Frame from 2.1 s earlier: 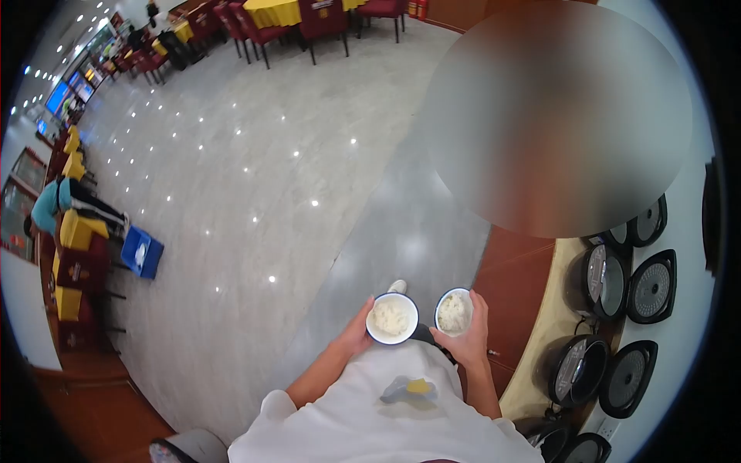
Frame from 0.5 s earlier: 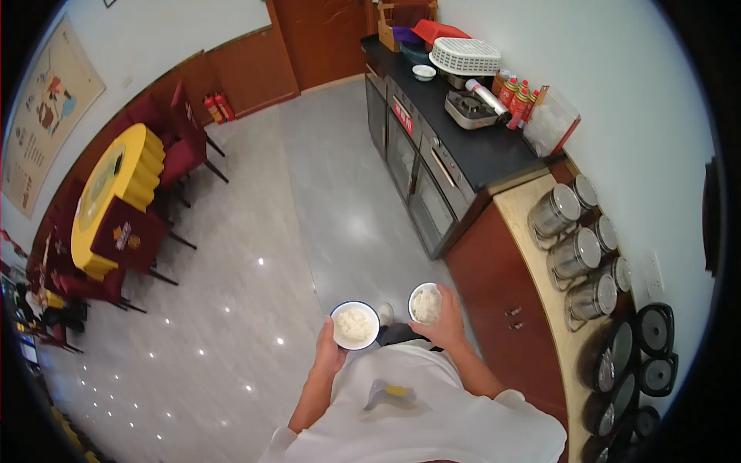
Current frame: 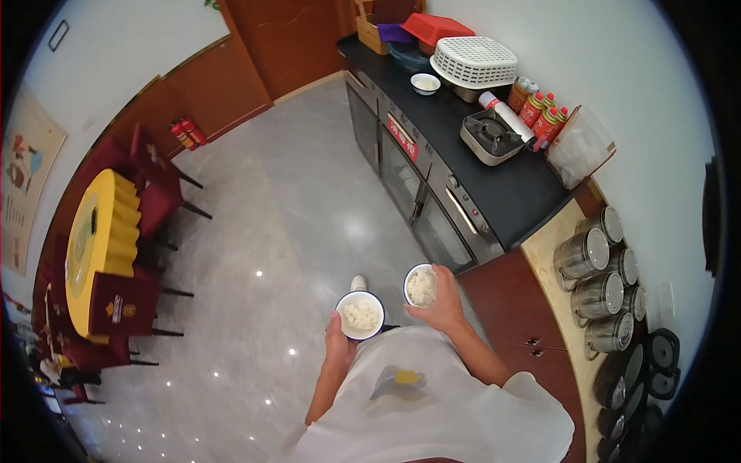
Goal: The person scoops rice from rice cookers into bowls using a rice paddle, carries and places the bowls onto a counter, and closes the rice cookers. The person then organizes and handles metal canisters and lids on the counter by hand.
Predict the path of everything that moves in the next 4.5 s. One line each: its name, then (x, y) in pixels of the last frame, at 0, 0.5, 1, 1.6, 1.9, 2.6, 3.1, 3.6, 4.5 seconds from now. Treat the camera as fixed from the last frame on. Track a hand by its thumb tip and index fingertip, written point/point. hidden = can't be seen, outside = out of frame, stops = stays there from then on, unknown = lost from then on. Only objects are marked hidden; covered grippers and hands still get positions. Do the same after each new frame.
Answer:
blue-rimmed white bowl of rice: (360, 315) (343, 178) (359, 125) (389, 81) (396, 77) (404, 78) (402, 92) (419, 100) (434, 107)
blue-rimmed white bowl of rice: (421, 286) (413, 194) (425, 125) (442, 112) (444, 108) (467, 107) stops
left hand: (334, 312)/(352, 304) (324, 166)/(339, 172) (345, 114)/(353, 124) (378, 73)/(384, 84) (386, 68)/(392, 79) (397, 69)/(401, 80) (395, 84)/(397, 93) (413, 94)/(415, 102) (424, 96)/(424, 101)
right hand: (410, 307)/(436, 265) (392, 200)/(430, 175) (410, 126)/(441, 109) (427, 110)/(457, 100) (429, 103)/(459, 97) (418, 90)/(424, 87) (425, 91)/(432, 90) (435, 102)/(453, 107) (418, 139)/(425, 147)

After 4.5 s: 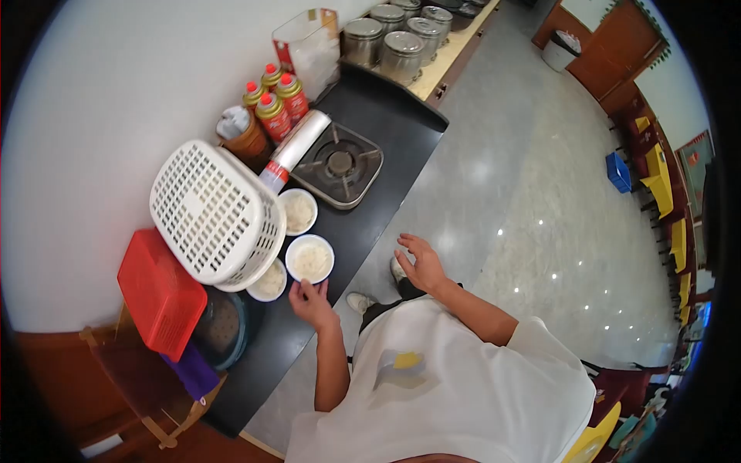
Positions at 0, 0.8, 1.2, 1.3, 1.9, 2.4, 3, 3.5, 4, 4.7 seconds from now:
left hand: (302, 280)/(299, 279) (484, 177)/(484, 179) (513, 139)/(513, 144) (516, 121)/(516, 126) (504, 82)/(505, 86) (522, 48)/(522, 51) (529, 35)/(528, 37) (530, 23)/(530, 26) outside outside
right hand: (399, 253)/(401, 242) (509, 199)/(508, 201) (522, 187)/(521, 191) (524, 181)/(523, 186) (518, 174)/(516, 179) (534, 115)/(533, 120) (531, 106)/(530, 110) (536, 68)/(535, 74) (538, 53)/(538, 57) (523, 18)/(522, 19)

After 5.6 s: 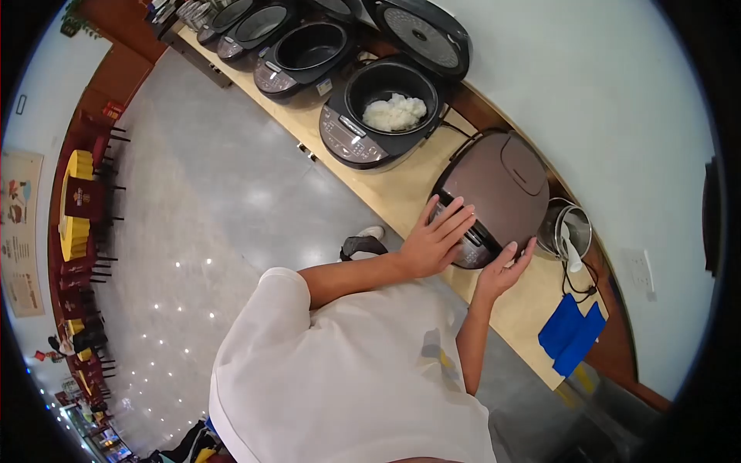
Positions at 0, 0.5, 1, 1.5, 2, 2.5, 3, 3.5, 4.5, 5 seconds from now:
left hand: (458, 246)/(472, 216) (448, 243)/(466, 220) (446, 242)/(464, 223) (439, 238)/(462, 224) (389, 24)/outside (348, 53)/(350, 43) (344, 90)/(341, 80) (343, 92)/(346, 83) (345, 95)/(344, 84) (319, 103)/(328, 104)
right hand: (514, 245)/(532, 237) (501, 243)/(525, 239) (500, 241)/(523, 241) (501, 243)/(521, 244) (501, 245)/(513, 242) (428, 127)/(459, 121) (385, 124)/(419, 116) (385, 126)/(419, 119) (370, 124)/(403, 126) (357, 106)/(379, 101)

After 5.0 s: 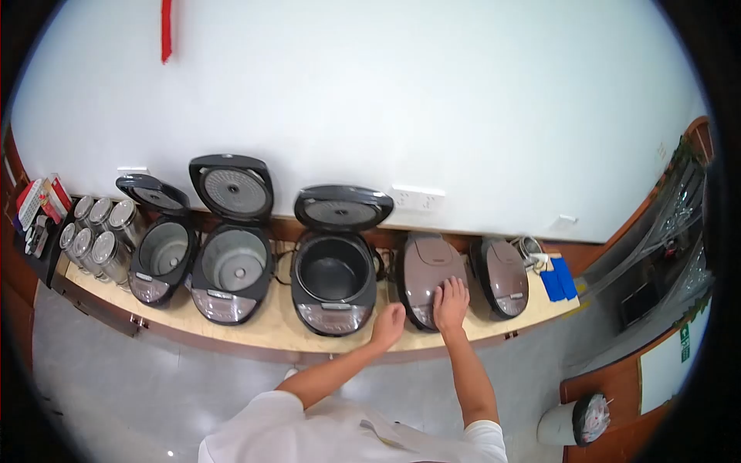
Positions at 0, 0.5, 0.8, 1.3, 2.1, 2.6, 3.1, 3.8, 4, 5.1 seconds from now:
left hand: (404, 309)/(400, 306) (286, 261)/(284, 250) (299, 280)/(289, 270) (310, 289)/(289, 278) (224, 293)/(228, 290) (175, 262)/(178, 254) (198, 274)/(192, 264) (198, 274)/(189, 264) (176, 271)/(178, 263) (131, 255)/(134, 249)
right hand: (438, 290)/(449, 277) (386, 226)/(389, 223) (359, 288)/(372, 274) (355, 294)/(370, 278) (253, 184)/(276, 168) (247, 255)/(257, 244) (246, 276)/(267, 264) (248, 278)/(265, 267) (227, 263)/(240, 249) (165, 264)/(181, 255)

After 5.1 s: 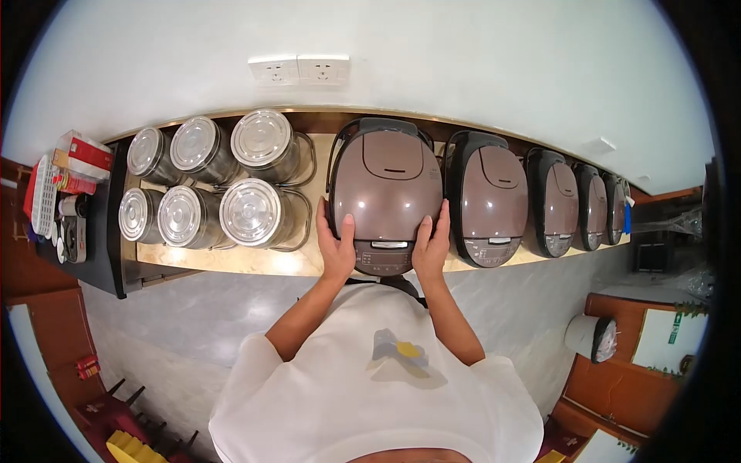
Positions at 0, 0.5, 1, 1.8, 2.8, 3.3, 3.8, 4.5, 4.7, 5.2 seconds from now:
steel canister with handle: (141, 215) (141, 215) (141, 215) (141, 215) (141, 215) (141, 215) (138, 220) (135, 219) (130, 231) (150, 226)
left hand: (348, 216)/(325, 198) (349, 216)/(331, 196) (349, 216)/(331, 196) (296, 355)/(296, 356) (207, 337)/(211, 338) (189, 305)/(193, 304) (137, 251)/(144, 252) (124, 224)/(132, 228) (120, 221)/(126, 224) (125, 223)/(132, 217)
right hand: (428, 219)/(445, 201) (429, 217)/(445, 200) (427, 218)/(443, 202) (432, 226)/(440, 212) (242, 330)/(244, 328) (162, 279)/(163, 270) (120, 206)/(124, 186) (120, 208)/(124, 192) (118, 221)/(118, 204) (122, 196)/(127, 183)

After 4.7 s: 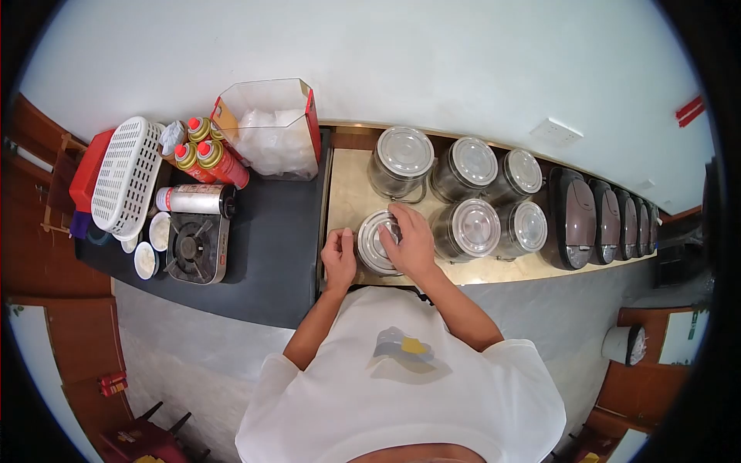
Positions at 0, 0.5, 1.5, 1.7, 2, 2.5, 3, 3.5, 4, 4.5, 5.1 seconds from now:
steel canister with handle: (383, 243) (398, 238) stops
steel canister with handle: (402, 161) (402, 161) (385, 169) (388, 168) (385, 165) (378, 172) (370, 158) (376, 143) (374, 151) (374, 158) (378, 163)
left hand: (347, 230)/(353, 234) (367, 232)/(370, 226) (359, 170)/(344, 169) (357, 169)/(345, 169) (354, 167)/(344, 168) (339, 170)/(348, 176) (341, 177)/(357, 162) (374, 187)/(330, 150) (381, 185)/(333, 159) (370, 169)/(337, 165) (365, 170)/(339, 161)
right hand: (384, 228)/(394, 206) (410, 197)/(422, 183) (407, 155)/(403, 162) (403, 157)/(398, 166) (395, 151)/(387, 156) (398, 124)/(390, 134) (412, 112)/(397, 116) (418, 130)/(406, 131) (408, 155)/(401, 145) (403, 166)/(398, 159) (402, 171)/(397, 161)

